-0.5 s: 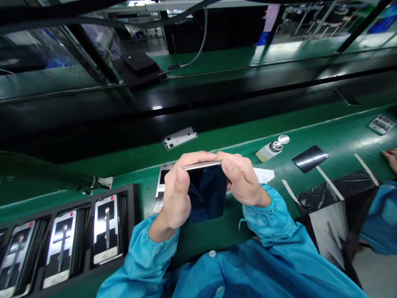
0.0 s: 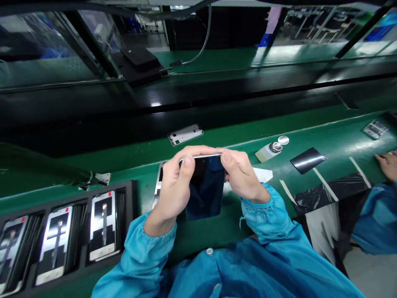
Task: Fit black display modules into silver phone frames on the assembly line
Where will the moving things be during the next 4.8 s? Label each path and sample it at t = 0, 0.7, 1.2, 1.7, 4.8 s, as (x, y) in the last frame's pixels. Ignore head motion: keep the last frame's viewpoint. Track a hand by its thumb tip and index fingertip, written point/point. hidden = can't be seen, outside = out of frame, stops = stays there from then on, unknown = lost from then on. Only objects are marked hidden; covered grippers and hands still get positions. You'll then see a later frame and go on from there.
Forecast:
assembled phone with black screen: (203, 187) (104, 212) (116, 187) (137, 161) (205, 116)
black display module: (308, 160) (308, 160) (308, 160) (308, 160) (302, 153)
left hand: (192, 155)/(212, 155) outside/(71, 155) (10, 157)/(75, 138) (42, 155)/(91, 132) (226, 128)/(219, 114)
right hand: (219, 151)/(214, 174) (181, 237)/(199, 229) (173, 215)/(194, 218) (162, 208)/(171, 220) (298, 146)/(304, 152)

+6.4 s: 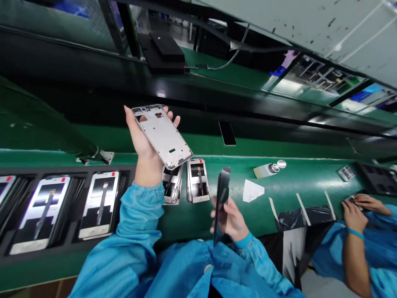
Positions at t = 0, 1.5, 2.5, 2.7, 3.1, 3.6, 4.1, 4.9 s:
silver phone frame: (163, 136) (166, 133) (193, 147) (196, 151) (226, 148) (233, 154) (202, 141) (207, 167)
black display module: (221, 205) (200, 178) (227, 137) (215, 115) (235, 125) (244, 138) (211, 105) (230, 118)
left hand: (112, 101)/(157, 108) (134, 127)/(154, 115) (169, 110)/(215, 124) (178, 112)/(220, 123) (222, 155)/(231, 133) (235, 169)/(243, 142) (188, 110)/(214, 109) (179, 118)/(231, 124)
right hand: (221, 206)/(215, 196) (204, 193)/(219, 174) (233, 153)/(233, 156) (222, 142)/(221, 141) (252, 135)/(244, 123) (266, 133)/(257, 139) (227, 164)/(229, 172) (264, 146)/(230, 145)

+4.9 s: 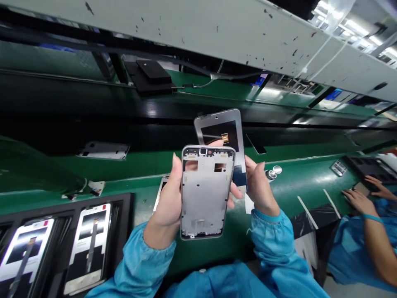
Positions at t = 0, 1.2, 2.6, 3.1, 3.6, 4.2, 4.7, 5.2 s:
silver phone frame: (205, 190) (200, 189) (167, 161) (162, 155) (157, 157) (190, 164) (189, 167) (204, 176)
black display module: (222, 137) hidden (240, 151) (207, 166) (205, 169) (197, 155) (196, 159) (208, 171)
left hand: (172, 148)/(223, 143) (151, 155)/(195, 131) (122, 141)/(156, 121) (122, 137)/(140, 117) (118, 143)/(134, 120) (191, 167)/(185, 138) (197, 173)/(191, 140) unknown

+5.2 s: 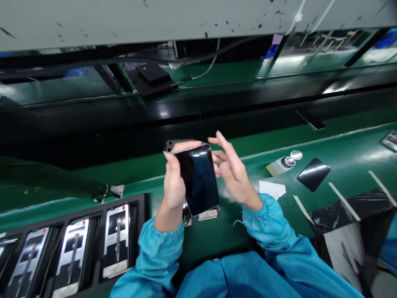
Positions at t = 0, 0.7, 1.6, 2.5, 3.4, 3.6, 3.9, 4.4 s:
silver phone frame: (194, 178) (218, 188) (181, 167) (164, 168) (172, 160) (144, 165) (137, 173) (127, 187)
black display module: (197, 172) (218, 188) (181, 167) (164, 168) (172, 160) (144, 165) (137, 173) (127, 187)
white wiping cloth: (272, 190) (272, 190) (272, 190) (272, 190) (272, 190) (268, 193) (245, 194) (198, 209)
right hand: (216, 166)/(207, 138) (234, 155)/(231, 176) (195, 171)/(206, 183) (189, 191)/(208, 208) (221, 195)/(218, 202) (264, 186)/(271, 188) (247, 195)/(254, 201) (190, 213)/(201, 210)

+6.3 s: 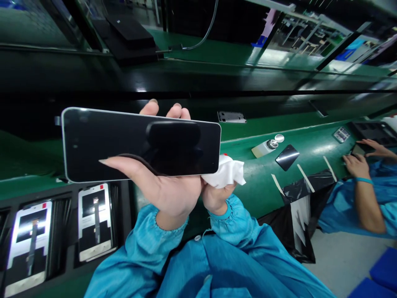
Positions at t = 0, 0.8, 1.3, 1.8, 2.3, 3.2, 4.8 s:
silver phone frame: (141, 146) (138, 147) (126, 141) (135, 147) (171, 135) (174, 127) (233, 114)
black display module: (141, 146) (138, 147) (126, 141) (135, 147) (171, 135) (174, 127) (233, 114)
white wiping cloth: (225, 172) (216, 176) (209, 180) (212, 185) (210, 190) (243, 163) (243, 163)
black display module: hidden hidden hidden hidden (313, 155) (313, 155) (292, 147)
left hand: (102, 146)/(157, 111) (93, 155)/(164, 114) (83, 159)/(161, 107) (96, 163)/(177, 111) (124, 132)/(195, 112) (127, 114)/(193, 107) (241, 110)/(230, 99)

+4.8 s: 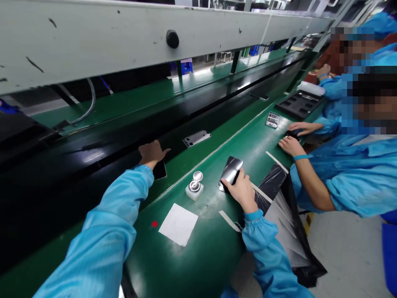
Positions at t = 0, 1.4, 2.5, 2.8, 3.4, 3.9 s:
silver phone frame: (159, 168) (118, 237) stops
black display module: (159, 168) (118, 237) stops
silver phone frame: (197, 138) outside outside outside outside outside
left hand: (174, 152)/(161, 144) outside outside outside outside outside

